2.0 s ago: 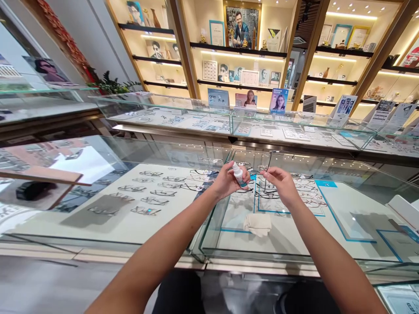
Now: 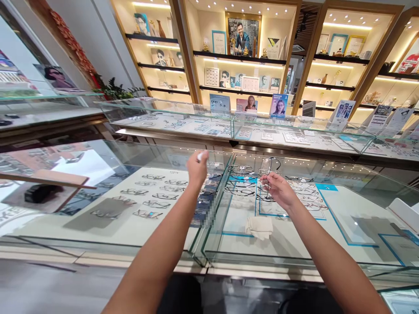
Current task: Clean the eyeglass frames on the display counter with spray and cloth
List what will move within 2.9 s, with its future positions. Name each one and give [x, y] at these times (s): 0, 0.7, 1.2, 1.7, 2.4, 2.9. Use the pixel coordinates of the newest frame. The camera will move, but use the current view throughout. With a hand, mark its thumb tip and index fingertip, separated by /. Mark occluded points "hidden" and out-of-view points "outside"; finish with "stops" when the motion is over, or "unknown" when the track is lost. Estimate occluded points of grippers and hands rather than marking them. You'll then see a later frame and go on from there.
small white spray bottle: [200, 158] hidden hidden hidden [174, 171] [174, 171]
thin-rimmed eyeglasses: [270, 174] [270, 176] [271, 174] [276, 169] [279, 167] [279, 166]
right hand: [267, 177]/[269, 180] [270, 175]/[272, 178] [271, 175]/[272, 178] [276, 170]/[278, 174] [278, 167]/[281, 171] [280, 168]/[281, 171]

